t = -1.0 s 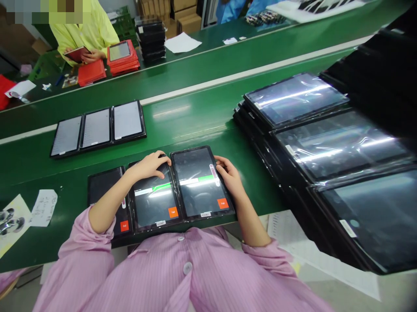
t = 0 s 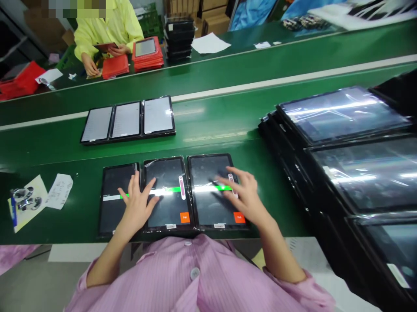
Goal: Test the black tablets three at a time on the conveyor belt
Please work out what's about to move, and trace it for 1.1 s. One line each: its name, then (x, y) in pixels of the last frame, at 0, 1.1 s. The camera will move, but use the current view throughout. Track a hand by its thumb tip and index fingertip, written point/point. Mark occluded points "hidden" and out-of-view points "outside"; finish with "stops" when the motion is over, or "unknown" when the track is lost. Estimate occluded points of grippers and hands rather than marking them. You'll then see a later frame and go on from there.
left hand: (151, 191)/(149, 179) (140, 167)/(139, 164)
right hand: (222, 189)/(216, 178) (233, 166)/(234, 160)

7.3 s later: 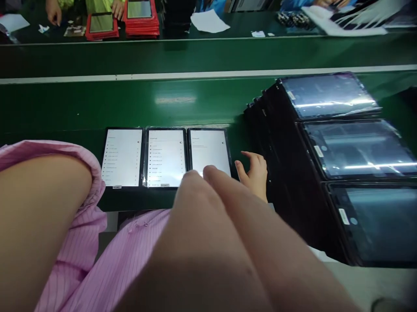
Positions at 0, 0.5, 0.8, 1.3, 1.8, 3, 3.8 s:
right hand: (239, 161)/(240, 153) (238, 165)/(240, 158) (238, 167)/(239, 160) (257, 165)/(255, 162) (205, 171)/(203, 160) (199, 173)/(204, 162) (165, 171)/(167, 154)

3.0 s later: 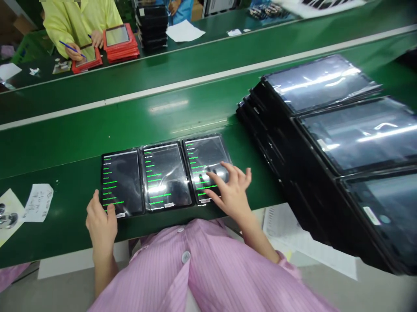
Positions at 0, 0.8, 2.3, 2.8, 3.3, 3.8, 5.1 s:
left hand: (111, 202)/(97, 190) (108, 194)/(93, 183) (137, 170)/(133, 167) (131, 172)/(129, 170) (125, 162)/(128, 157) (131, 142)/(133, 142) unknown
right hand: (202, 188)/(204, 175) (166, 191)/(165, 172) (168, 160)/(170, 146) (191, 151)/(189, 139) (203, 149)/(203, 145) (200, 142)/(196, 135) (227, 128)/(217, 138)

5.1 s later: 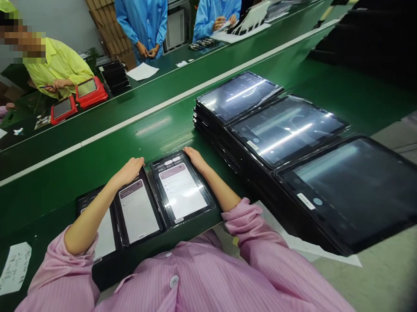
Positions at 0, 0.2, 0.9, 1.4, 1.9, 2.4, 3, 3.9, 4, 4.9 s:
right hand: (184, 146)/(182, 154) (190, 142)/(179, 153) (176, 154)/(181, 154) (180, 166)/(177, 156) (149, 200)/(145, 181) (157, 203)/(148, 191) (182, 192)/(180, 180) (191, 167)/(193, 164) (191, 167)/(193, 164) (192, 166)/(191, 161)

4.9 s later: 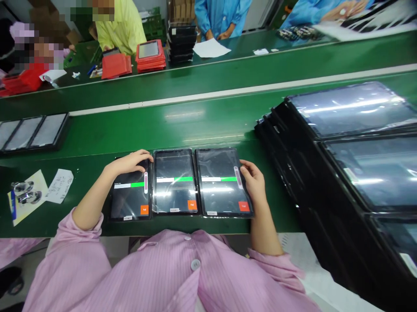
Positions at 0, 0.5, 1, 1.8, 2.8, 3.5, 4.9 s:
left hand: (147, 168)/(152, 163) (183, 169)/(194, 165) (184, 168)/(194, 162) (122, 207)/(105, 191) (110, 200)/(106, 195) (162, 214)/(155, 196) (147, 156)/(147, 150)
right hand: (240, 167)/(239, 162) (240, 167)/(238, 162) (240, 167)/(238, 162) (242, 171)/(241, 164) (201, 214)/(201, 198) (200, 214)/(205, 196) (240, 155)/(237, 153)

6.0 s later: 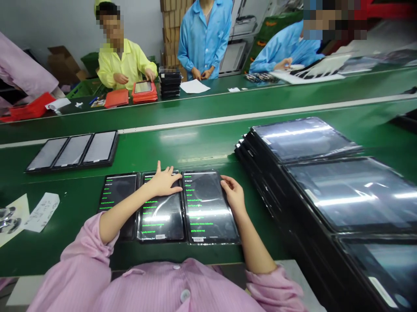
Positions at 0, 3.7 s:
left hand: (183, 188)/(182, 177) (189, 173)/(188, 160)
right hand: (220, 180)/(220, 177) (309, 244)/(303, 235)

